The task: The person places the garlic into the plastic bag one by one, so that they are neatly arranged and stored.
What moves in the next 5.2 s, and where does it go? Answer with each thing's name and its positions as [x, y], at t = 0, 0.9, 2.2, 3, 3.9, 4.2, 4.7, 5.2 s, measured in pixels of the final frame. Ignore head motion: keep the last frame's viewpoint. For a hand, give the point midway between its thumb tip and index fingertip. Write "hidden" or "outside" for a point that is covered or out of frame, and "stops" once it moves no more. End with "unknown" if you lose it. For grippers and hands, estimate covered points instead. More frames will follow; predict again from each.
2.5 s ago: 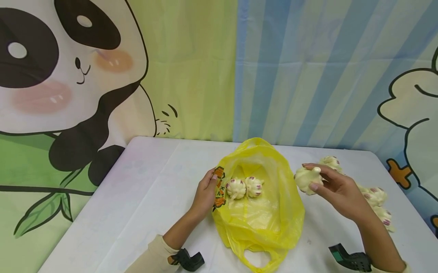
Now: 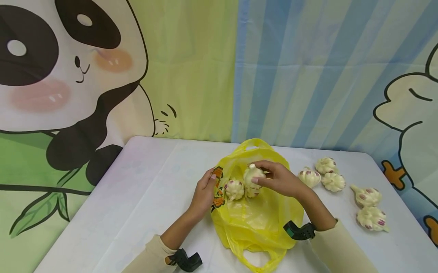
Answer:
white garlic bulb with purple streaks: [254, 177] [241, 211] stops
right hand: [250, 174] [250, 179] [279, 165] [303, 161] [313, 164] [314, 164] [307, 166] [300, 174]

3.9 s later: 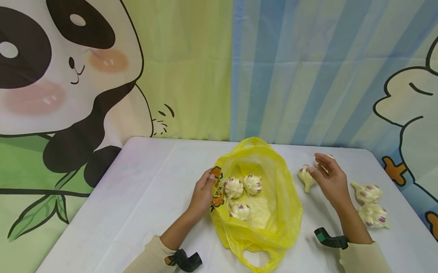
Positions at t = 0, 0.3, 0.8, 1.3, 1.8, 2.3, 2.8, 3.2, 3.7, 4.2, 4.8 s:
white garlic bulb with purple streaks: [306, 177] [306, 177] [306, 177] [304, 178] [304, 178] [306, 177] [307, 176] [308, 173] [304, 170] [305, 165] [304, 162]
right hand: [313, 162] [313, 162] [307, 164] [300, 172] [300, 171] [303, 170] [303, 171] [304, 167] [301, 163] [300, 160] [301, 157]

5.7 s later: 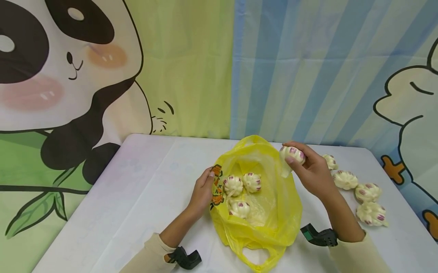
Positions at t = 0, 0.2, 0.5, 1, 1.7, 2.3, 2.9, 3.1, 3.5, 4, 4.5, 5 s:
white garlic bulb with purple streaks: [292, 157] [283, 159] [272, 163] [262, 164] [261, 171] [257, 181] [258, 181] [258, 182] [258, 182] stops
right hand: [286, 152] [277, 156] [265, 161] [254, 162] [253, 167] [248, 179] unknown

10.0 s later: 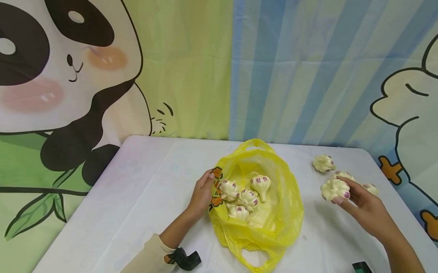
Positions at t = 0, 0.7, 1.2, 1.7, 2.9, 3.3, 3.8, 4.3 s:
white garlic bulb with purple streaks: [335, 190] [322, 182] [310, 172] [295, 169] [266, 169] [258, 170] [251, 176] [246, 173]
right hand: [334, 188] [321, 181] [309, 172] [294, 167] [264, 167] [256, 168] [248, 173] [248, 177]

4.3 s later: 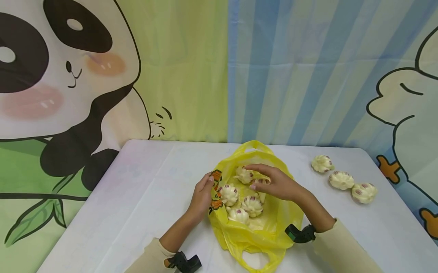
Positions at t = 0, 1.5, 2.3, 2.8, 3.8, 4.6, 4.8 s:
right hand: [246, 178] [279, 154] [318, 153] [342, 157] [367, 174] [366, 183] [365, 186]

